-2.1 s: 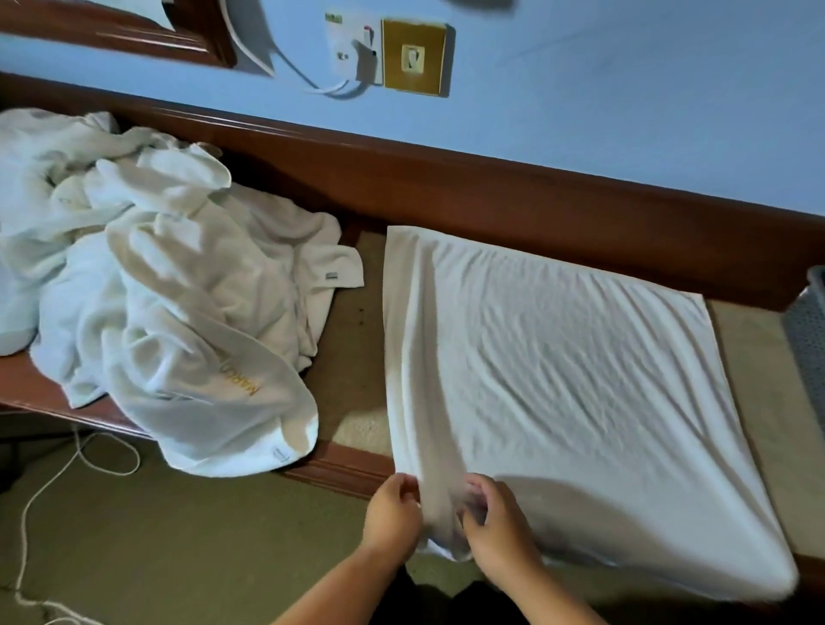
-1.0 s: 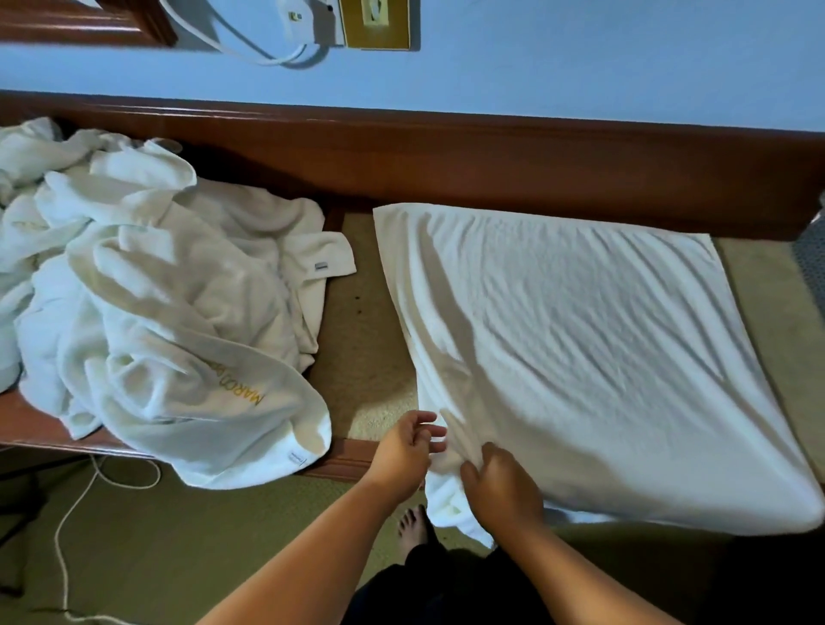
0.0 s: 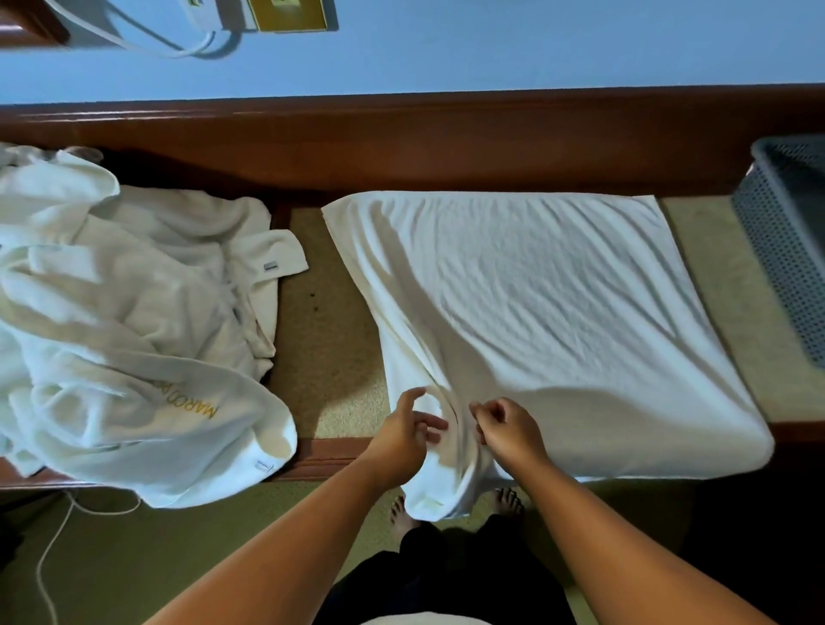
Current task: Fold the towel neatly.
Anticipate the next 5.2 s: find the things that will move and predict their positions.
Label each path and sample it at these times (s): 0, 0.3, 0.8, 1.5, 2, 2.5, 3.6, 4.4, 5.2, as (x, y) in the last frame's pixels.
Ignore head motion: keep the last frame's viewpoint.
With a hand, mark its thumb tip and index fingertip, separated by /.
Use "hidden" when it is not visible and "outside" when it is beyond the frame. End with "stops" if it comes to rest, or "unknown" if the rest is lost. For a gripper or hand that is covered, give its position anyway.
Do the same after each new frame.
white towel: (541, 338) (544, 341) (542, 338) (544, 339) (538, 337) (532, 337) (516, 340) (515, 323) (505, 319)
pile of crumpled white towels: (110, 316) (110, 316) (110, 316) (110, 316) (110, 316) (110, 316) (110, 316) (110, 316) (85, 306)
left hand: (415, 427)/(427, 394) (398, 423)/(406, 405) (412, 432)/(416, 434) (287, 546)/(299, 531) (320, 485)/(321, 484) (335, 424)/(311, 404) (347, 257)/(321, 261) (290, 415)/(283, 421) (231, 448)/(157, 392)
right hand: (471, 403)/(480, 423) (462, 408)/(476, 427) (486, 412)/(488, 422) (403, 463)/(377, 451) (419, 453)/(395, 444) (411, 404)/(392, 399) (325, 203)/(324, 202) (371, 405)/(356, 382) (273, 441)/(237, 371)

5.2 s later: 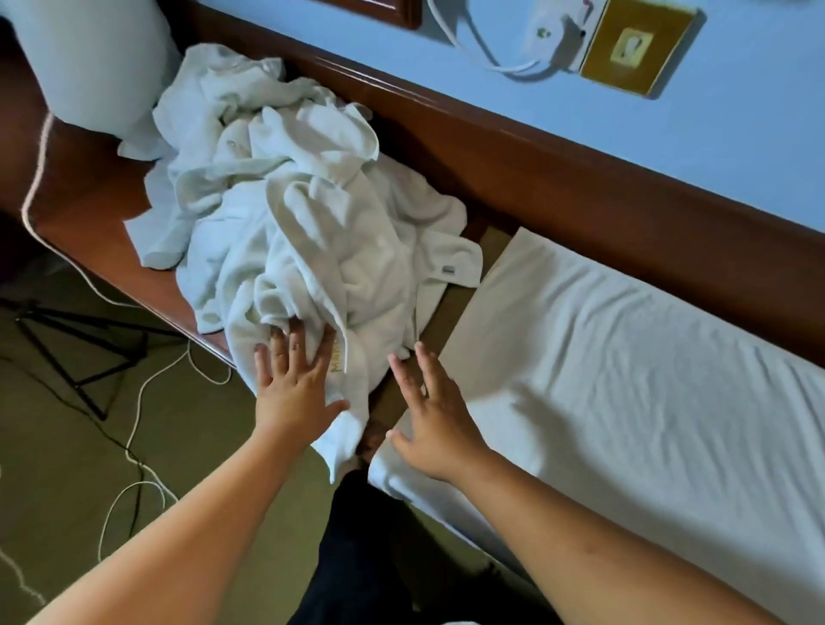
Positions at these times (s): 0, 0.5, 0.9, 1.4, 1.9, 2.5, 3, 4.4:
white towel: (619, 445) (619, 445) (619, 445) (619, 445) (630, 449) (609, 442) (609, 442) (597, 426)
pile of crumpled white towels: (297, 225) (287, 176) (284, 177) (442, 236) stops
left hand: (347, 406)/(324, 329) (309, 263)/(326, 236) (314, 264)/(334, 232) (394, 347)/(378, 292) (407, 418)/(393, 416) (482, 502)/(499, 479) (605, 574)/(617, 545) (768, 450)/(777, 408)
right hand: (389, 427)/(396, 353) (347, 254)/(363, 237) (388, 269)/(394, 235) (479, 409)/(497, 376) (545, 538)/(559, 480) (560, 589)/(581, 534) outside outside

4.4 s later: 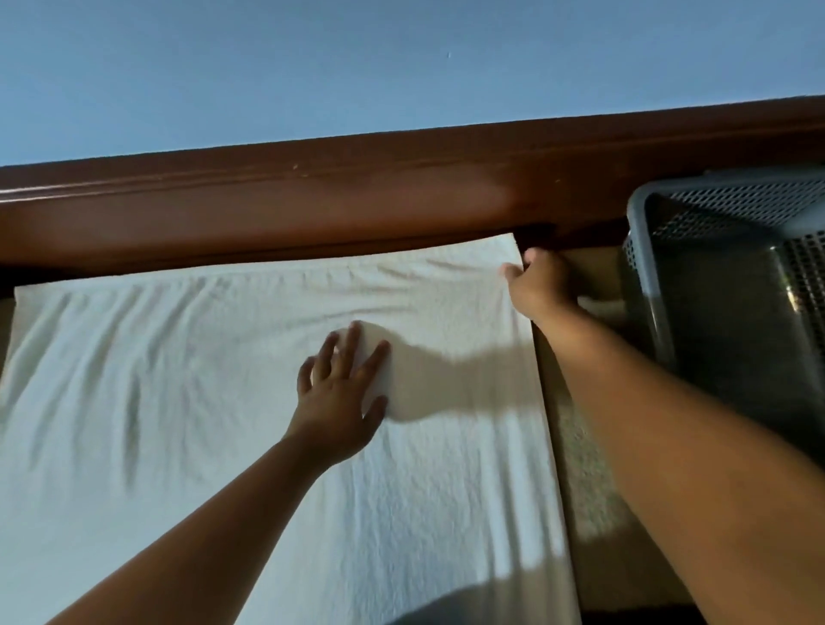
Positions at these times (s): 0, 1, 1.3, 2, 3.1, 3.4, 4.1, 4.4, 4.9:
white towel: (271, 445) (258, 478) (260, 491) (204, 490) (201, 444) (222, 436) (182, 475) (197, 476) (212, 452)
left hand: (382, 396)/(379, 341) outside/(402, 602) outside outside outside outside/(258, 617) outside outside/(236, 620) (266, 405)/(258, 411)
right hand: (508, 263)/(517, 269) (542, 621)/(561, 621) outside outside outside outside outside outside/(338, 580) (331, 441)/(341, 394)

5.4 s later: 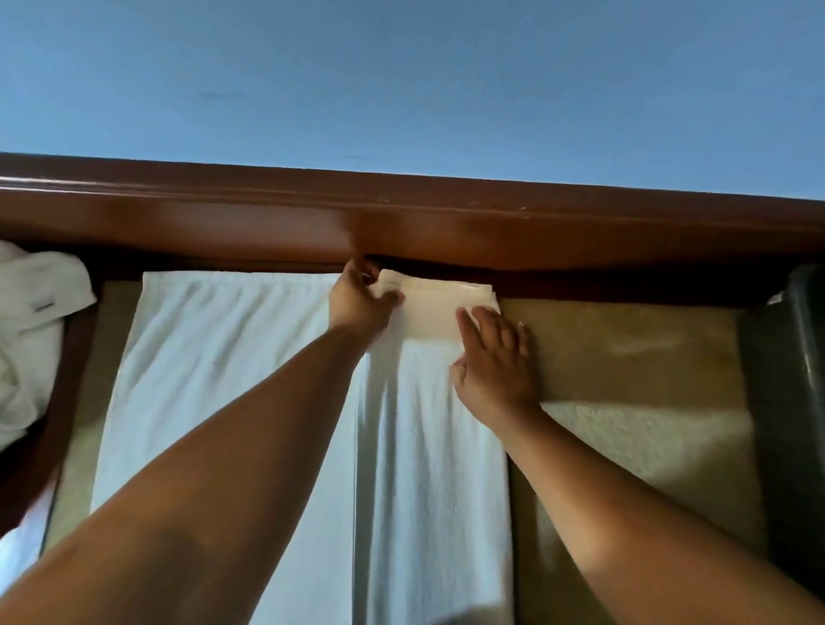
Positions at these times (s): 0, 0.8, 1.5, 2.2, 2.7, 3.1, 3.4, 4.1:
white towel: (322, 451) (292, 534) (309, 519) (312, 520) (297, 541) (292, 561) (287, 575) (272, 578)
left hand: (399, 293)/(376, 280) outside outside outside outside outside outside outside
right hand: (464, 358)/(465, 313) outside/(480, 610) outside outside outside outside outside outside

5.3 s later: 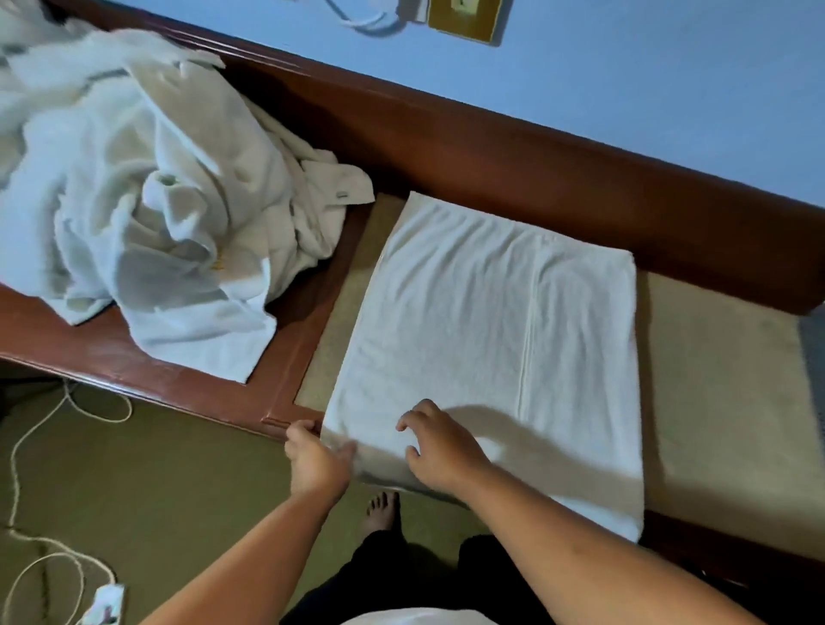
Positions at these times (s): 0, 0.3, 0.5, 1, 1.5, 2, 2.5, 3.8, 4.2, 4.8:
white towel: (496, 354) (496, 348) (504, 353) (536, 378) (538, 374) (532, 389) (546, 378) (540, 378) (537, 370) (537, 370)
left hand: (352, 441)/(315, 428) (349, 456)/(342, 456) (355, 476)/(351, 468) (555, 584)/(565, 539) (508, 517)/(464, 501) outside/(476, 622) (493, 570)/(489, 540) (550, 282)/(530, 244) (543, 271)/(529, 236) (515, 480)/(513, 429)
right hand: (411, 444)/(399, 424) (376, 403)/(330, 382) (386, 379)/(376, 378) (607, 438)/(590, 415) (605, 554)/(612, 547) (580, 582)/(590, 602) (610, 568)/(617, 574) (574, 279)/(590, 261) (576, 267)/(591, 249) (588, 483)/(604, 439)

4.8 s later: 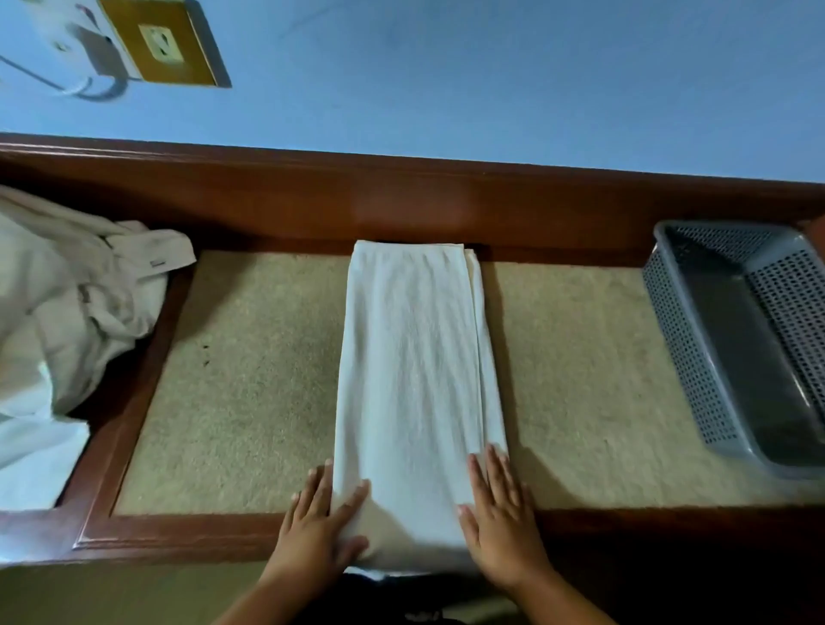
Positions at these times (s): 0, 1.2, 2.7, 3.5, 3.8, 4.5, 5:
white towel: (415, 393) (422, 427) (418, 380) (426, 380) (426, 370) (419, 372) (430, 312)
left hand: (364, 540)/(367, 477) outside (348, 457)/(348, 437) (327, 332)/(337, 317) (347, 275)/(341, 261) (383, 250)/(356, 252) (397, 211)/(396, 198)
right hand: (459, 511)/(473, 456) outside (520, 454)/(526, 425) (504, 327)/(511, 319) (497, 277)/(498, 274) (451, 251)/(476, 262) (500, 229)/(502, 218)

